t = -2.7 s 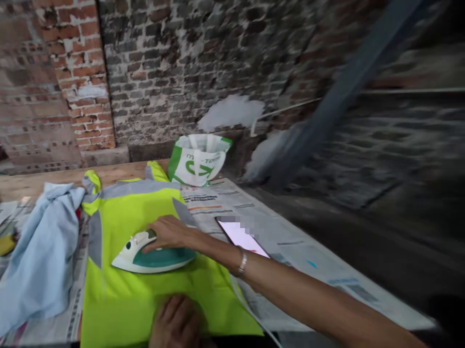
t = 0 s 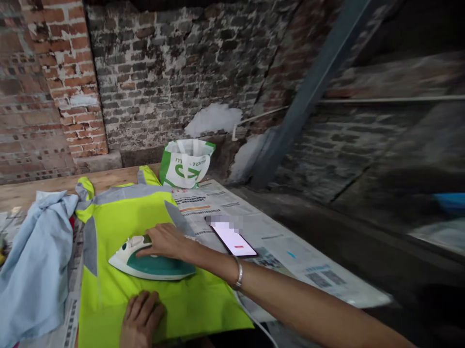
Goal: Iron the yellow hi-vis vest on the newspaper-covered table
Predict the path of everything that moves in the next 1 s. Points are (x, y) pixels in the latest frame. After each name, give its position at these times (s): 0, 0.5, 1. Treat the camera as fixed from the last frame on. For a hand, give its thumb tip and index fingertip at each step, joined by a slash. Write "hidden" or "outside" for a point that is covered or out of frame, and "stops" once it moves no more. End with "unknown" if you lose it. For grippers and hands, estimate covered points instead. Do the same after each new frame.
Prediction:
white and teal clothes iron: (153, 262) (143, 206) (149, 214)
right hand: (134, 257)/(150, 244) (135, 203)/(143, 196) (138, 209)/(148, 205)

